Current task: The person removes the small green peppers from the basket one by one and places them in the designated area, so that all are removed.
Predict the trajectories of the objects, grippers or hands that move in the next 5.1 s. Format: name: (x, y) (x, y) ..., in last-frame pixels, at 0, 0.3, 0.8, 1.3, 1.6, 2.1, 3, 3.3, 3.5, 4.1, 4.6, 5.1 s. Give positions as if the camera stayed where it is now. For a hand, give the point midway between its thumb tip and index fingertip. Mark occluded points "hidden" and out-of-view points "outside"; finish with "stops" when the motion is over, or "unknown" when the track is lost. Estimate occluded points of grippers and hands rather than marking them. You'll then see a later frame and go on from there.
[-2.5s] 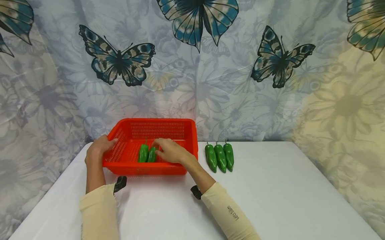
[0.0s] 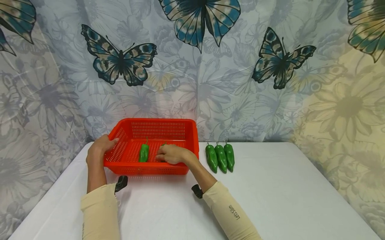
small green pepper: hidden (172, 148) hidden hidden hidden hidden (169, 152) (168, 149) (166, 149) (172, 141) (183, 135) (192, 134)
right hand: (162, 160) (171, 159) (171, 160) (172, 160) (172, 160) (172, 161) (175, 156) (176, 153) (176, 153) (178, 142) (192, 137) (201, 135)

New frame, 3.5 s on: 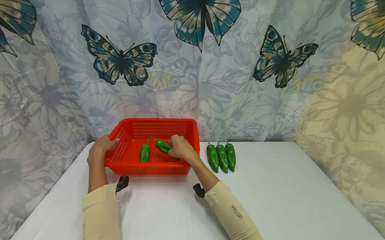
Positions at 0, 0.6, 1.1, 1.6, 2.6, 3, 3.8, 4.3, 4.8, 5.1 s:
small green pepper: (167, 149) (172, 141) (184, 135) (192, 134) (206, 132) (207, 132) (208, 133) (223, 136) (235, 139) (240, 144)
right hand: (177, 153) (179, 142) (192, 136) (202, 134) (215, 133) (216, 134) (218, 135) (232, 137) (246, 141) (250, 145)

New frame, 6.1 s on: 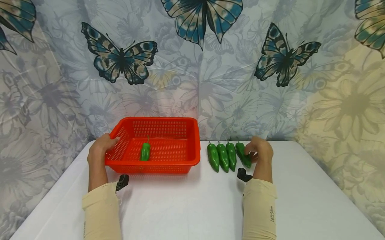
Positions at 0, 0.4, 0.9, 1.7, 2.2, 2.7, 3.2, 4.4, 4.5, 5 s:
right hand: (254, 154) (250, 155) (250, 156) (252, 151) (231, 132) (187, 134) (146, 156) (144, 161) (145, 159) (150, 161)

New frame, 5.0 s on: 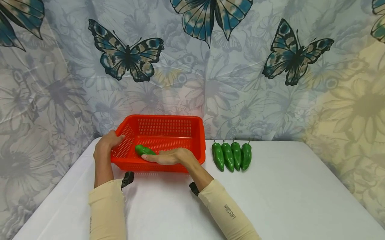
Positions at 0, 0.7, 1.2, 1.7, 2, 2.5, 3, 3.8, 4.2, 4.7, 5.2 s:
small green pepper: (146, 152) (147, 156) (162, 155) (168, 148) (175, 137) (188, 129) (205, 125) (251, 133) (265, 151) (257, 155) hidden
right hand: (155, 159) (157, 157) (174, 156) (185, 150) (190, 139) (204, 132) (221, 130) (267, 137) (279, 151) (269, 157) unknown

